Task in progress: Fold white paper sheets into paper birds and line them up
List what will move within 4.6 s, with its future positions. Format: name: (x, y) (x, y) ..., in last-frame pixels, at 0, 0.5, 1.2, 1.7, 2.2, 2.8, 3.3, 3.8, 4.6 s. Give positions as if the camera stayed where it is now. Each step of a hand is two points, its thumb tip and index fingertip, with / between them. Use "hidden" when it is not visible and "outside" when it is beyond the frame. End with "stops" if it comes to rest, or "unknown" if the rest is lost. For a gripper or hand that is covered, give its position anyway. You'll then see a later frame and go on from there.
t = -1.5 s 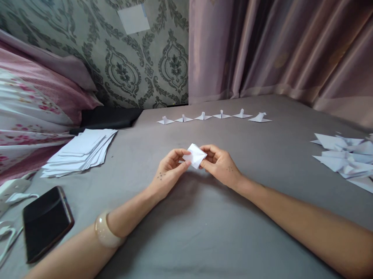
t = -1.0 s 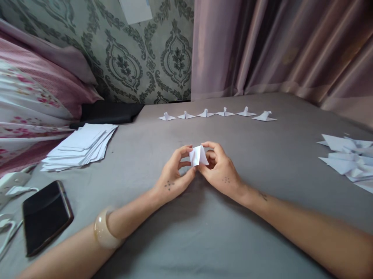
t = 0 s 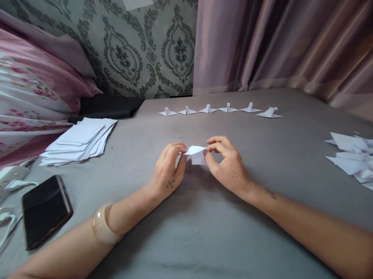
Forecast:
folded white paper sheet: (196, 154) (195, 153) (188, 153) (190, 152) (192, 149) stops
left hand: (184, 156)/(188, 155) (188, 148)/(183, 149) (181, 151)/(174, 146) (198, 172)/(194, 164) (192, 159)/(192, 162) (194, 156)/(193, 160) stops
right hand: (207, 152)/(206, 154) (206, 148)/(211, 135) (210, 165)/(199, 164) (209, 163)/(201, 162) (207, 160)/(205, 163) (207, 157)/(206, 161) (206, 156)/(209, 162) (208, 156)/(210, 161) (209, 155)/(212, 157)

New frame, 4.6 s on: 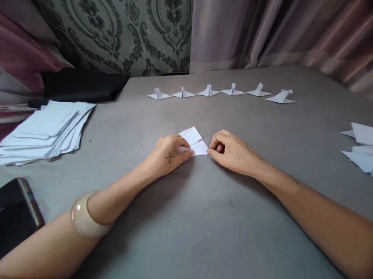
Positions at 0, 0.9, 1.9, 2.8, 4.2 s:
right hand: (210, 150)/(213, 152) (210, 170)/(198, 166) (216, 174)/(210, 173) (211, 164)/(194, 158) (211, 163)/(194, 162)

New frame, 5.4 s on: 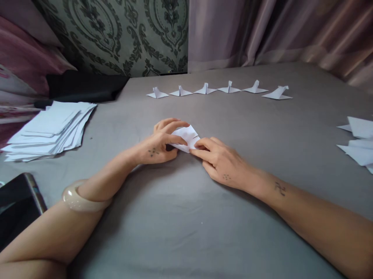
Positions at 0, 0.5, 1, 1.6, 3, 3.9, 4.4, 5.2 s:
left hand: (178, 149)/(188, 149) (187, 147)/(187, 138) (186, 153)/(192, 154) (182, 154)/(199, 151) (170, 143)/(179, 147) (189, 152)/(187, 152) (194, 148)/(190, 150) (192, 148)/(191, 150)
right hand: (207, 158)/(190, 156) (207, 156)/(190, 157) (202, 145)/(206, 155) (209, 147)/(212, 151) (198, 144)/(202, 143) (204, 152)/(203, 154) (203, 150)/(206, 153) (215, 150)/(209, 149)

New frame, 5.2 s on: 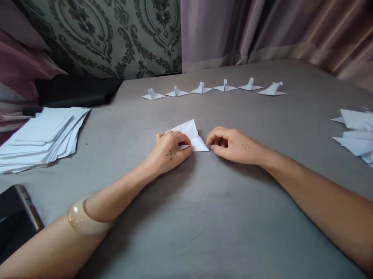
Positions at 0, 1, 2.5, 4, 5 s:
left hand: (191, 148)/(190, 151) (185, 144)/(180, 147) (191, 145)/(186, 127) (187, 153)/(207, 152) (191, 152)/(189, 154)
right hand: (214, 149)/(209, 149) (204, 160)/(199, 160) (203, 158)/(196, 154) (215, 139)/(210, 142) (208, 148)/(206, 151)

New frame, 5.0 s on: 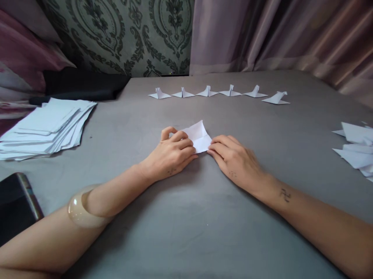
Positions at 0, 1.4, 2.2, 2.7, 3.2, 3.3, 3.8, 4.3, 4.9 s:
folded white paper sheet: (196, 138) (200, 136) (198, 136) (201, 135) (202, 135) (203, 136) (204, 135) (204, 134) (200, 136)
left hand: (195, 153)/(193, 155) (200, 147)/(193, 148) (192, 147)/(197, 148) (196, 143)/(196, 138) (196, 152)/(202, 151) (195, 152)/(203, 152) (195, 152)/(209, 153) (198, 150)/(216, 150) (195, 149)/(203, 150)
right hand: (212, 150)/(209, 153) (223, 142)/(214, 144) (217, 156)/(203, 153) (214, 155)/(203, 155) (219, 153)/(206, 157) (223, 152)/(210, 155) (228, 138)/(224, 139) (227, 138)/(222, 140) (211, 145)/(213, 143)

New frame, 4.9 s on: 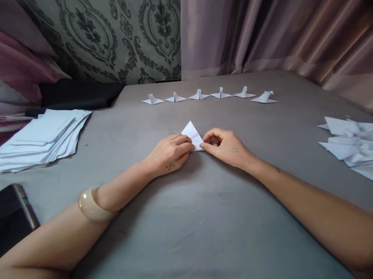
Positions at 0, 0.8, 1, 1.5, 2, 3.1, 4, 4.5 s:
left hand: (187, 150)/(195, 151) (183, 147)/(185, 149) (187, 151)/(187, 150) (191, 147)/(186, 150) (191, 152)/(185, 156) (186, 145)/(194, 132) (184, 148)/(187, 147) (185, 145)/(195, 137)
right hand: (202, 145)/(205, 143) (206, 146)/(202, 149) (202, 148)/(202, 150) (201, 146)/(204, 146) (205, 149)/(195, 149) stops

